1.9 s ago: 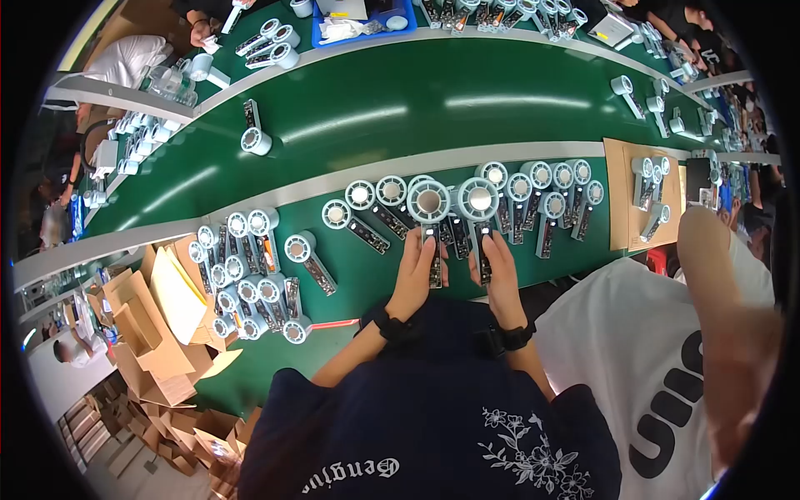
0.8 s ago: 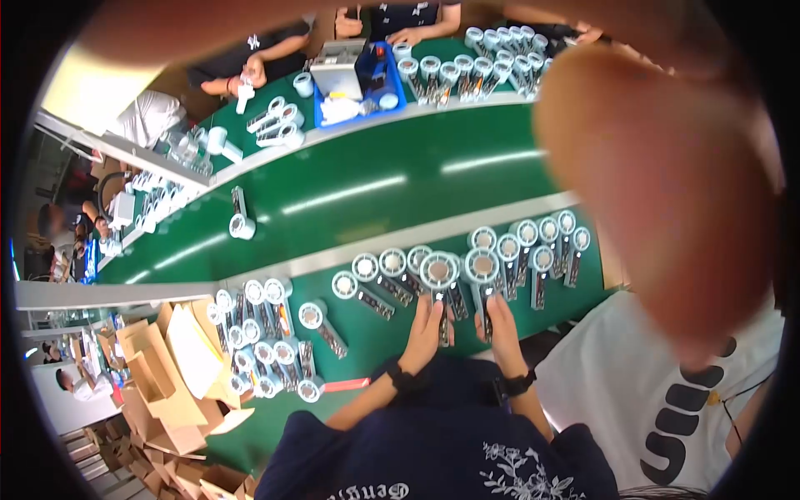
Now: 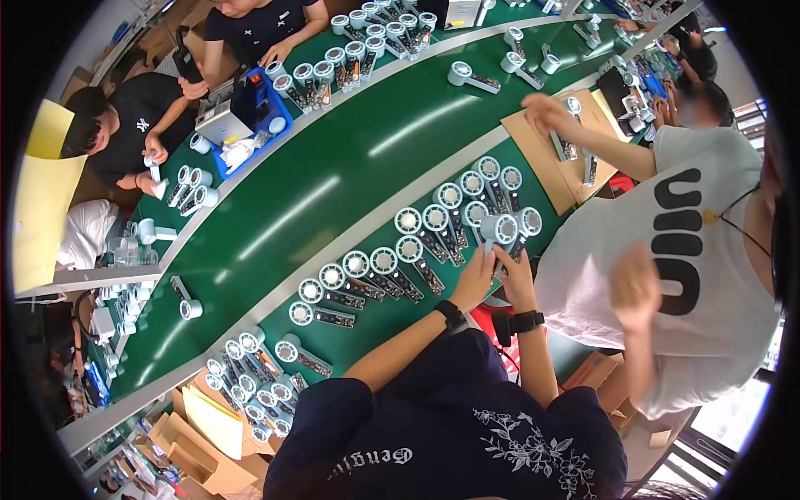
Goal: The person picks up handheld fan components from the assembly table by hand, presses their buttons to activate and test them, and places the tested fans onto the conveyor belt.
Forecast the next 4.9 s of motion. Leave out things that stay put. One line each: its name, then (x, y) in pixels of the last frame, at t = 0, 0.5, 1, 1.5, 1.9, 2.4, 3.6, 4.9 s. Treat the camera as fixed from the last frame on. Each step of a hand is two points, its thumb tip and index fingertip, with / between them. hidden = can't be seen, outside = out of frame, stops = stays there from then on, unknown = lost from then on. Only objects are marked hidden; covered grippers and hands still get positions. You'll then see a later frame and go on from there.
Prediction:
light blue handheld fan: (500, 235) (505, 230) (487, 263) (469, 280) (491, 268) (508, 183) (497, 187) (497, 187)
light blue handheld fan: (526, 229) (521, 212) (503, 235) (485, 252) (509, 249) (522, 162) (511, 172) (511, 172)
light blue handheld fan: (186, 301) (186, 301) (186, 301) (163, 315) (154, 318) (268, 275) (324, 317) (309, 321)
light blue handheld fan: (470, 77) (470, 77) (470, 77) (470, 77) (470, 77) (470, 77) (364, 130) (297, 337)
left hand: (491, 253)/(490, 250) (399, 248)/(408, 243) (210, 322)/(198, 322) (184, 322)/(171, 338) (157, 325)/(150, 326) (249, 315)/(270, 292) (354, 358)/(364, 353) (339, 330)/(342, 310)
right hand: (499, 251)/(502, 246) (504, 237)/(508, 226) (491, 269)/(492, 252) (476, 288)/(480, 273) (489, 275)/(496, 261) (507, 189)/(516, 179) (378, 154)/(383, 147) (373, 312)/(365, 315)

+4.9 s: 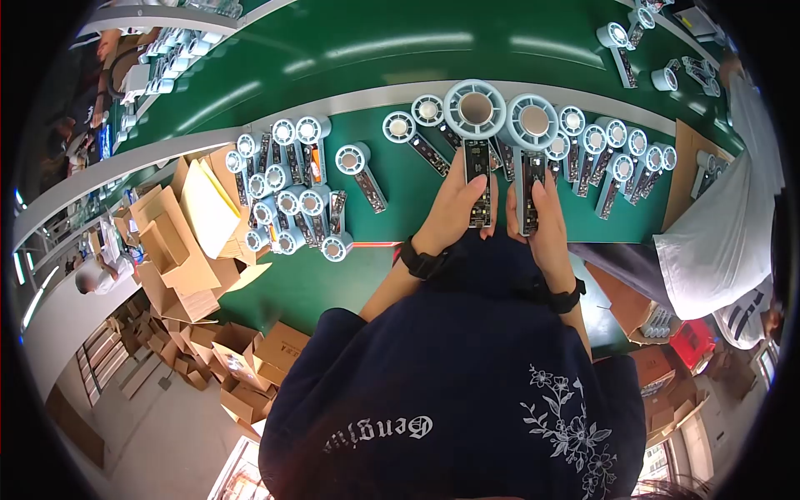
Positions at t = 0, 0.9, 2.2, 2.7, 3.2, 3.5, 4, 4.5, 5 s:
light blue handheld fan: (475, 137) (473, 148) (483, 152) (488, 156) (489, 160) (492, 159) (492, 158) (493, 159) (533, 164)
light blue handheld fan: (531, 147) (528, 156) (536, 160) (539, 158) (537, 159) (539, 158) (540, 160) (541, 162) (565, 171)
left hand: (482, 174)/(492, 153) (478, 180)/(490, 169) (493, 184)/(501, 165) (499, 195)/(503, 168) (500, 194)/(506, 171) (504, 194)/(510, 171) (499, 187)/(506, 162) (499, 182)/(500, 157) (537, 184)/(541, 166)
right hand: (537, 182)/(519, 177) (531, 192)/(515, 179) (544, 197)/(525, 192) (543, 198)/(528, 178) (540, 199)/(527, 176) (541, 199)/(529, 177) (547, 195)/(531, 178) (553, 190)/(530, 186) (574, 194)/(559, 193)

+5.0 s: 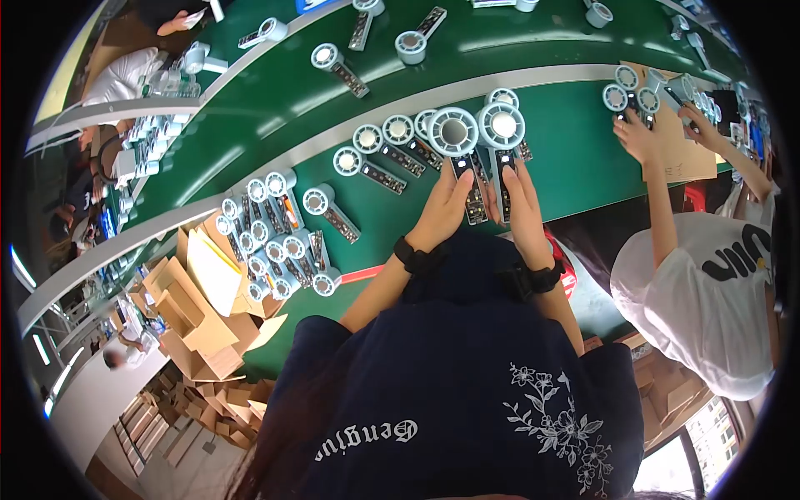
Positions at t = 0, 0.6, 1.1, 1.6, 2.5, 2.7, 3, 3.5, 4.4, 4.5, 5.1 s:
light blue handheld fan: (459, 154) (554, 129) (547, 116) (542, 113) (526, 127) stops
light blue handheld fan: (504, 150) (570, 137) (578, 108) (567, 114) (554, 135) stops
light blue handheld fan: (338, 67) (338, 67) (338, 67) (338, 67) (338, 67) (338, 67) (214, 121) (203, 122) (219, 136) (246, 144) (343, 180)
light blue handheld fan: (365, 19) (365, 19) (365, 19) (365, 19) (365, 19) (365, 19) (365, 19) (214, 105) (223, 122) (261, 135) (367, 167)
light blue handheld fan: (419, 37) (419, 37) (419, 37) (419, 37) (419, 37) (419, 37) (419, 37) (419, 37) (316, 127) (345, 144) (401, 145)
left hand: (469, 171)/(472, 153) (556, 141)/(552, 146) (552, 147)/(552, 150) (553, 175)/(553, 168) (311, 177)/(313, 171) (260, 142)/(248, 141) (265, 99)/(251, 93) (244, 124)/(232, 130) (263, 154)/(253, 153) (294, 165)/(281, 159) (380, 190)/(362, 190)
right hand: (508, 168)/(495, 173) (582, 145)/(571, 151) (433, 160)/(421, 152) (425, 197)/(388, 171) (407, 189)/(401, 184) (396, 200)/(393, 195) (321, 188)/(322, 188) (312, 171)/(313, 169) (339, 157)/(349, 143) (364, 171)/(376, 156) (441, 62)/(443, 57)

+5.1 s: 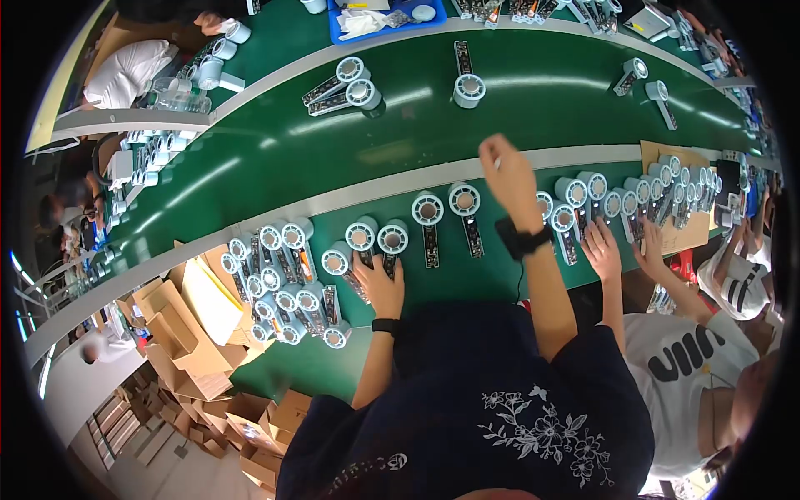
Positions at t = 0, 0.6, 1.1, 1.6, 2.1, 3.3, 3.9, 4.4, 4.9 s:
light blue handheld fan: (392, 245) (351, 276) (379, 245) (396, 215) (433, 205) (428, 199) (441, 199) stops
light blue handheld fan: (468, 79) (442, 87) (461, 193) (503, 316) (513, 328) (466, 332) (472, 336) (469, 333) (481, 321)
left hand: (397, 260)/(380, 258) (384, 275)/(376, 276) (389, 281)/(403, 275) (417, 301)/(424, 279) (454, 308)/(457, 282) (430, 309)/(426, 281) (439, 317)/(439, 288) (435, 316)/(435, 288) (447, 306)/(444, 279)
right hand: (481, 153)/(483, 146) (451, 76)/(437, 66) (459, 198)/(452, 195) (515, 296)/(494, 274) (518, 308)/(513, 273) (492, 306)/(491, 268) (496, 308)/(495, 269) (494, 305)/(493, 266) (502, 300)/(502, 263)

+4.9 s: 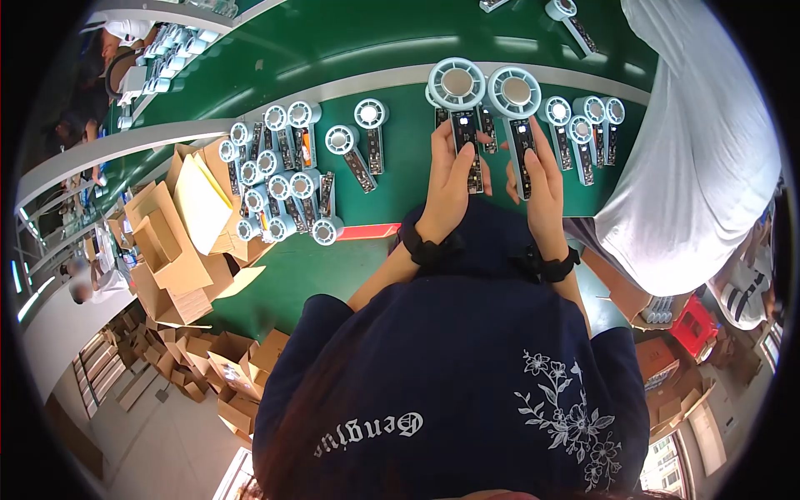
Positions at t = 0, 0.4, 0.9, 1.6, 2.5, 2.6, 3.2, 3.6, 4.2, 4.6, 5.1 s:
light blue handheld fan: (460, 112) (469, 110) (482, 109) (509, 134) (511, 124) (511, 120) hidden hidden (521, 117) stops
light blue handheld fan: (518, 120) (524, 116) (526, 111) (544, 142) (538, 138) (537, 139) hidden hidden (541, 140) stops
light blue handheld fan: hidden hidden hidden hidden (382, 10) (382, 10) (382, 10) (379, 7) (371, 92) (395, 113) (426, 112)
light blue handheld fan: hidden hidden hidden hidden (469, 24) (469, 24) (469, 24) (443, 27) (485, 79) (488, 108) (486, 112)
left hand: (469, 146)/(466, 122) (471, 129)/(473, 115) (487, 113)/(484, 110) (520, 140)/(515, 138) (520, 134)/(513, 127) (522, 134)/(515, 123) (375, 33)/(363, 19) (362, 17)/(350, 8) (367, 95)/(382, 90) (392, 131)/(397, 114) (411, 131)/(411, 110)
right hand: (531, 152)/(530, 116) (539, 137)/(529, 113) (535, 122)/(524, 118) (553, 151)/(545, 148) (543, 154)/(544, 143) (540, 153)/(545, 139) (462, 27)/(477, 15) (435, 36)/(441, 33) (492, 70)/(473, 84) (487, 122)/(474, 140) (482, 128)/(468, 148)

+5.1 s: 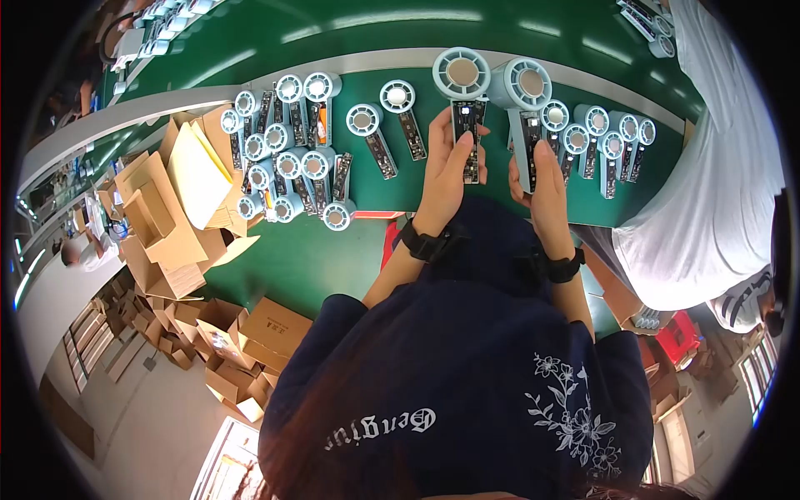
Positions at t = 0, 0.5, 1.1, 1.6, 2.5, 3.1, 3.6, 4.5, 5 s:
light blue handheld fan: (464, 102) (467, 105) (476, 101) (476, 102) (479, 102) (486, 104) (485, 107) (515, 115) (606, 151)
light blue handheld fan: (525, 111) (529, 112) (536, 114) (537, 113) (538, 112) (542, 113) (542, 115) (561, 124) (630, 173)
left hand: (465, 133)/(462, 107) (470, 138)/(470, 114) (485, 137)/(486, 117) (482, 137)/(487, 118) (494, 132)/(494, 112) (501, 135)/(495, 113) (499, 133)/(495, 118) (533, 134)/(529, 124) (630, 174)/(624, 162)
right hand: (540, 143)/(520, 161) (545, 144)/(522, 159) (554, 153)/(536, 167) unknown

